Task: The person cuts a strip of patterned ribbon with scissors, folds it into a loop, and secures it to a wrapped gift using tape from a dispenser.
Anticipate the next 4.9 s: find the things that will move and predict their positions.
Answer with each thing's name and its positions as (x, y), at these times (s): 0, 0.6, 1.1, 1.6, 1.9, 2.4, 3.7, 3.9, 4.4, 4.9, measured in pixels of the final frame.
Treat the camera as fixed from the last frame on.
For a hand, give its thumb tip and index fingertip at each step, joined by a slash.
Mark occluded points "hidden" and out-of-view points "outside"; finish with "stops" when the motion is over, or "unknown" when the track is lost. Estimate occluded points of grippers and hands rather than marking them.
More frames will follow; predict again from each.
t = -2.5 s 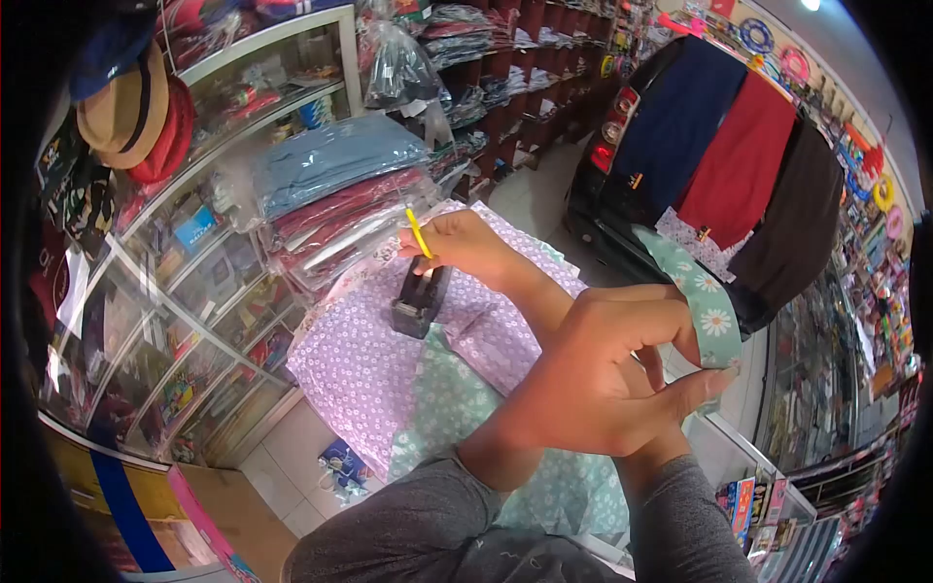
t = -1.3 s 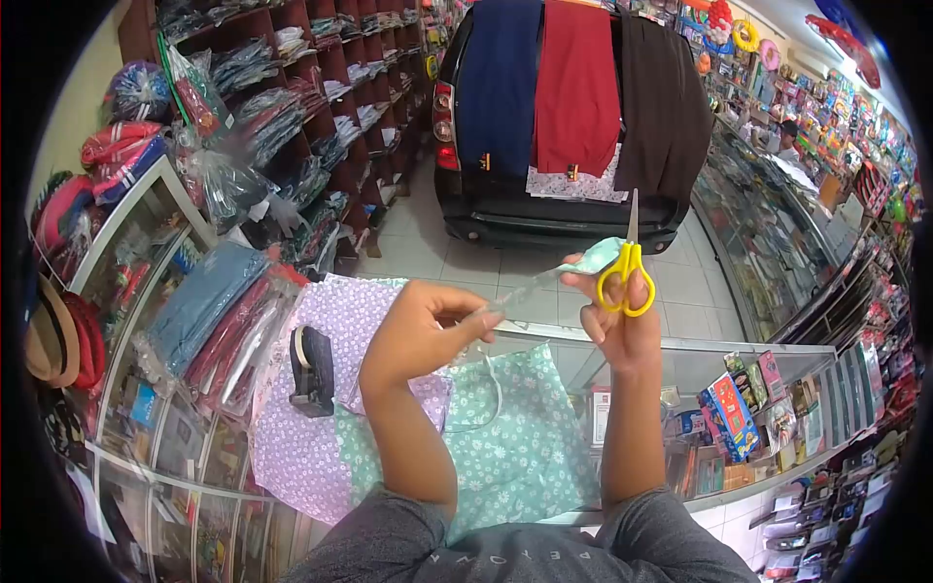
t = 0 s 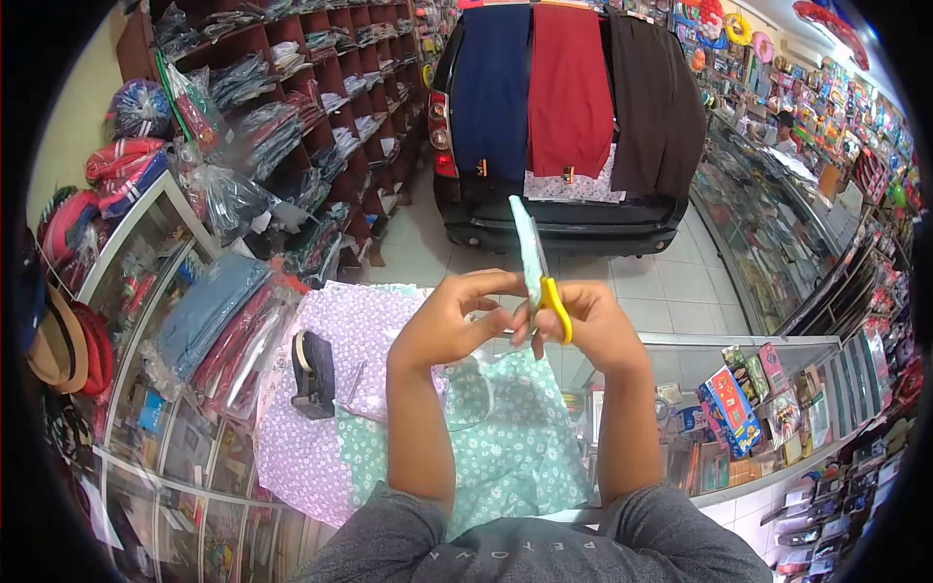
yellow-handled scissors: (548, 291) (556, 278) (566, 261) (546, 266) (561, 256) (548, 280) (523, 307) (534, 299) (517, 311) (513, 317)
green floral ribbon strip: (528, 262) (499, 263) (498, 261) (521, 255) (534, 271) (475, 260) (481, 277) (484, 275) (464, 277) (467, 276)
left hand: (520, 322)/(529, 274) (511, 270)/(512, 255) (506, 265)/(504, 248) (513, 274)/(509, 256) (536, 307)/(533, 292) (473, 261)/(475, 261) (475, 278)/(474, 272) (482, 279)/(480, 273) (457, 272)/(453, 263) (459, 266)/(454, 259)
right hand: (539, 306)/(530, 319) (536, 303)/(537, 312) (544, 284)/(541, 275) (539, 288)/(533, 273) (551, 273)/(546, 267) (528, 301)/(548, 315) (541, 313)/(531, 293) (539, 317)/(533, 295) (515, 347)/(514, 320) (513, 359)/(506, 330)

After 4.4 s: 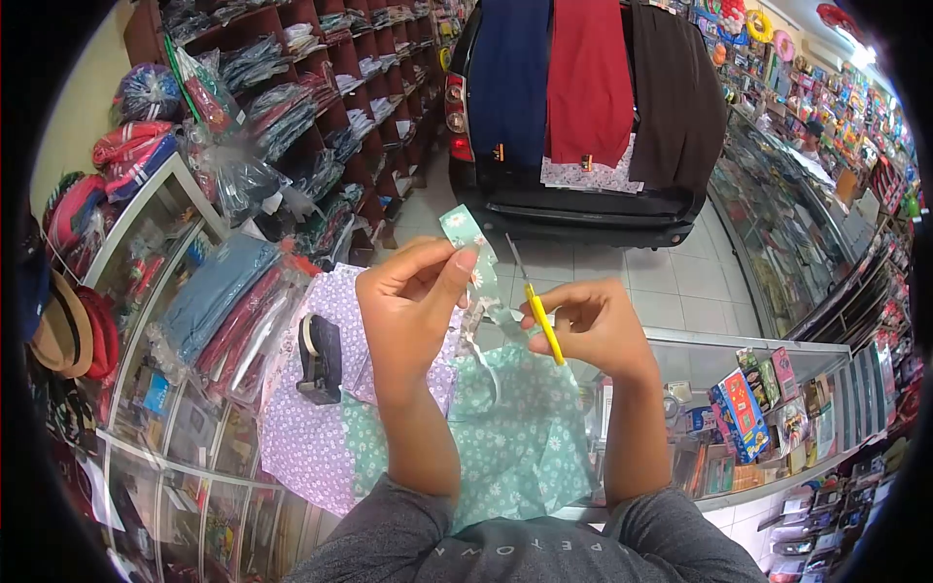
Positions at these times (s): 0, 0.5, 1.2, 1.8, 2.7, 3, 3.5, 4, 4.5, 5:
yellow-handled scissors: (534, 303) (529, 309) (534, 312) (534, 312) (533, 313) (531, 313) (527, 313) (529, 312) (538, 311) (527, 325)
green floral ribbon strip: (480, 265) (483, 265) (496, 255) (498, 257) (496, 253) (491, 255) (487, 261) (484, 242) (492, 247) (483, 245)
left hand: (471, 260)/(468, 250) (475, 254)/(469, 246) (496, 263)/(488, 253) (496, 266)/(488, 246) (496, 275)/(492, 251) (489, 278)/(493, 267) (483, 261)/(483, 261) (494, 267)/(491, 253) (497, 272)/(494, 254) (479, 253)/(477, 243)
right hand: (530, 342)/(530, 312) (527, 354)/(521, 323) (532, 353)/(527, 324) (531, 355)/(524, 323) (526, 352)/(526, 331) (526, 348)/(526, 328) (522, 343)/(522, 327) (525, 347)/(525, 330) (531, 353)/(527, 330) (530, 369)/(529, 345)

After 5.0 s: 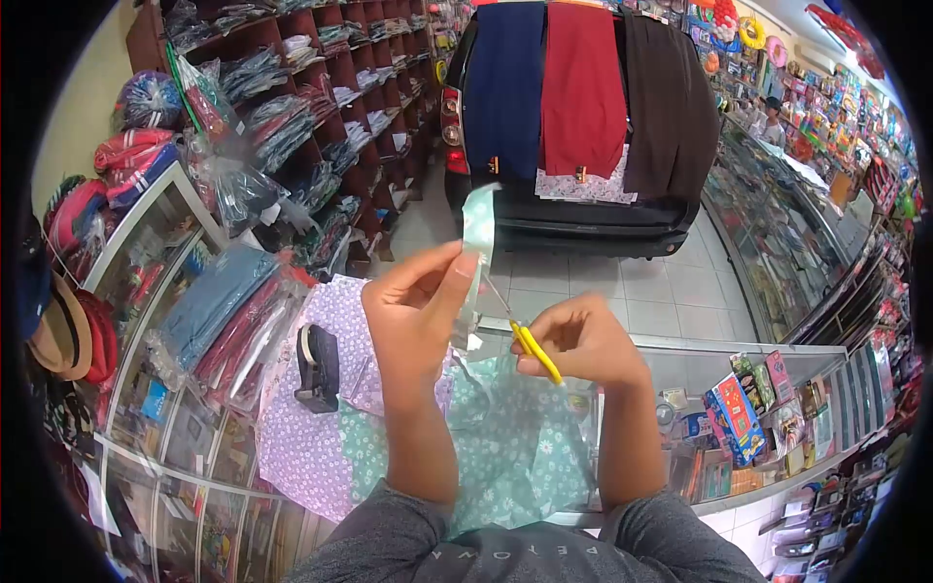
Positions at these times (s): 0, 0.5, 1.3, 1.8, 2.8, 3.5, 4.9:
yellow-handled scissors: (519, 332) (518, 323) (526, 315) (530, 320) (525, 317) (523, 314) (517, 315)
green floral ribbon strip: (475, 255) (469, 259) (494, 259) (495, 265) (494, 266) (487, 260) (487, 261)
left hand: (471, 262)/(470, 253) (461, 258)/(456, 248) (486, 270)/(484, 265) (484, 271)/(480, 261) (490, 278)/(485, 269) (480, 265)/(478, 255) (479, 270)/(474, 255)
right hand: (522, 374)/(522, 351) (515, 361)/(515, 344) (521, 351)/(520, 330) (519, 351)/(518, 337) (515, 351)/(512, 332) (515, 341)/(511, 325) (507, 347)/(503, 331)

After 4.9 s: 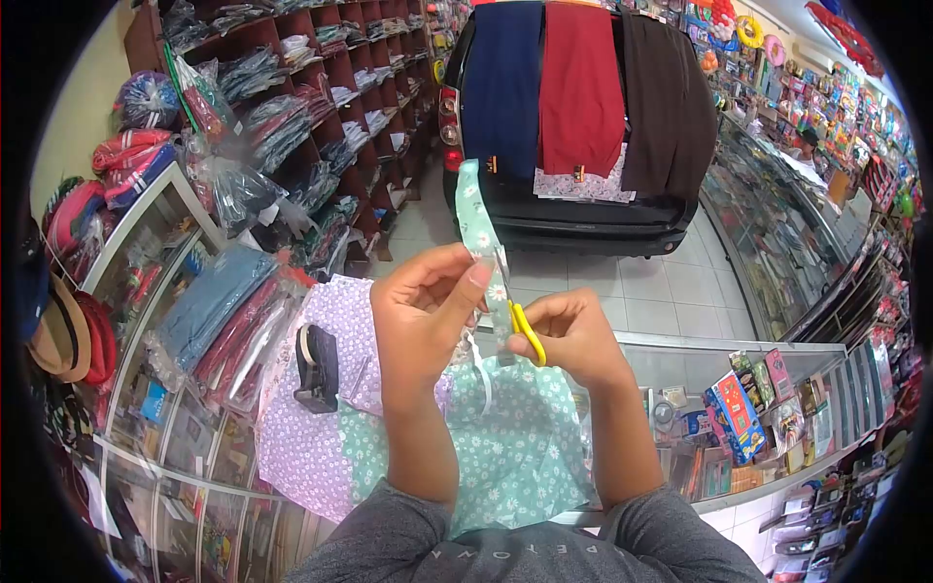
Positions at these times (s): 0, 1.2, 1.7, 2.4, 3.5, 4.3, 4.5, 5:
left hand: (479, 269)/(474, 254) (487, 275)/(485, 265) (498, 275)/(488, 252) (482, 268)/(476, 264) (486, 277)/(475, 257) (492, 277)/(490, 272) (484, 269)/(480, 266) (490, 277)/(486, 274)

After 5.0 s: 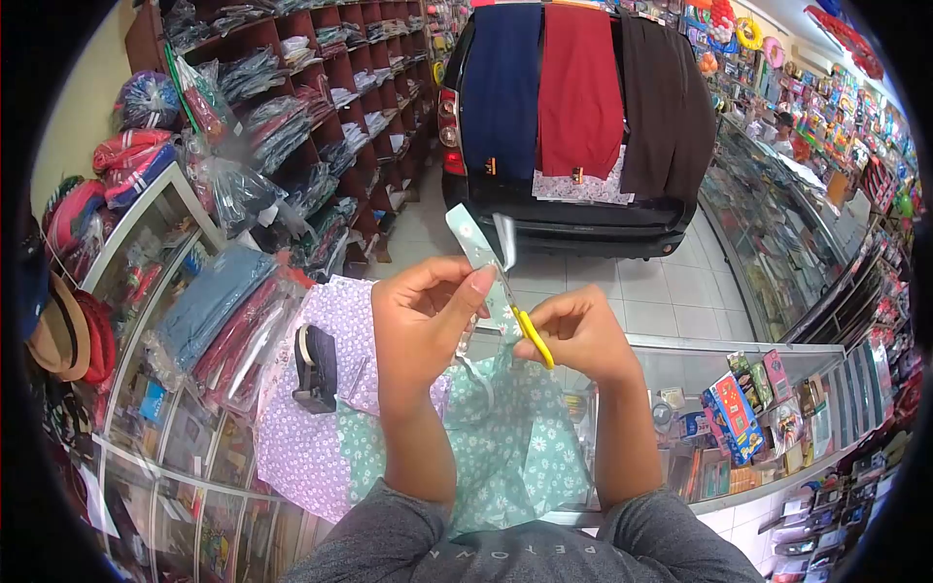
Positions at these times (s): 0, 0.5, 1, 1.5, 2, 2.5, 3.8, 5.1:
green floral ribbon strip: (488, 274) (491, 270) (481, 273) (481, 274) (491, 274) (472, 276) (497, 270) (505, 283)
thin ribbon offcut: hidden hidden hidden (535, 250) (535, 258) (492, 229) (495, 209) (509, 217)
left hand: (487, 277)/(483, 274) (491, 281)/(488, 282) (487, 285)/(493, 272) (486, 284)/(497, 276) (497, 300)/(506, 287) (469, 282)/(486, 265) (507, 302)/(503, 297) (508, 312)/(502, 311)

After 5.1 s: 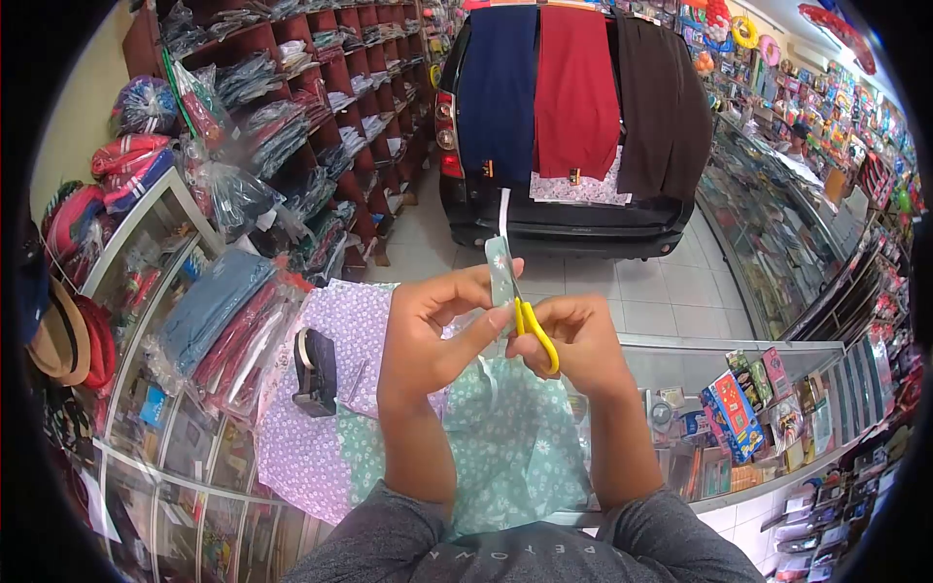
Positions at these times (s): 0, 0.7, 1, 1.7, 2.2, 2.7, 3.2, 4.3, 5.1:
yellow-handled scissors: (525, 316) (582, 265) (543, 286) (494, 305) (449, 334) (427, 365) (409, 386) (384, 378) (456, 407)
green floral ribbon strip: (501, 284) (473, 267) (495, 268) (457, 322) (459, 399) (447, 413) (401, 438) (390, 477) (615, 350)
thin ribbon offcut: (504, 219) (498, 230) (502, 223) (402, 208) hidden hidden hidden hidden hidden
left hand: (504, 313)/(498, 312) (481, 294)/(487, 294) (502, 292)/(493, 287) (402, 231)/(406, 215) (274, 338)/(281, 333) (346, 421)/(355, 402) (426, 474)/(434, 492) (398, 488)/(414, 481) (504, 419)/(547, 430)
right hand: (514, 344)/(509, 332) (548, 287)/(553, 266) (514, 315)/(526, 277) (477, 330)/(487, 295) (442, 355)/(447, 328) (431, 378)/(428, 352) (432, 393)/(427, 381) (399, 378)/(403, 369) (624, 371)/(619, 367)

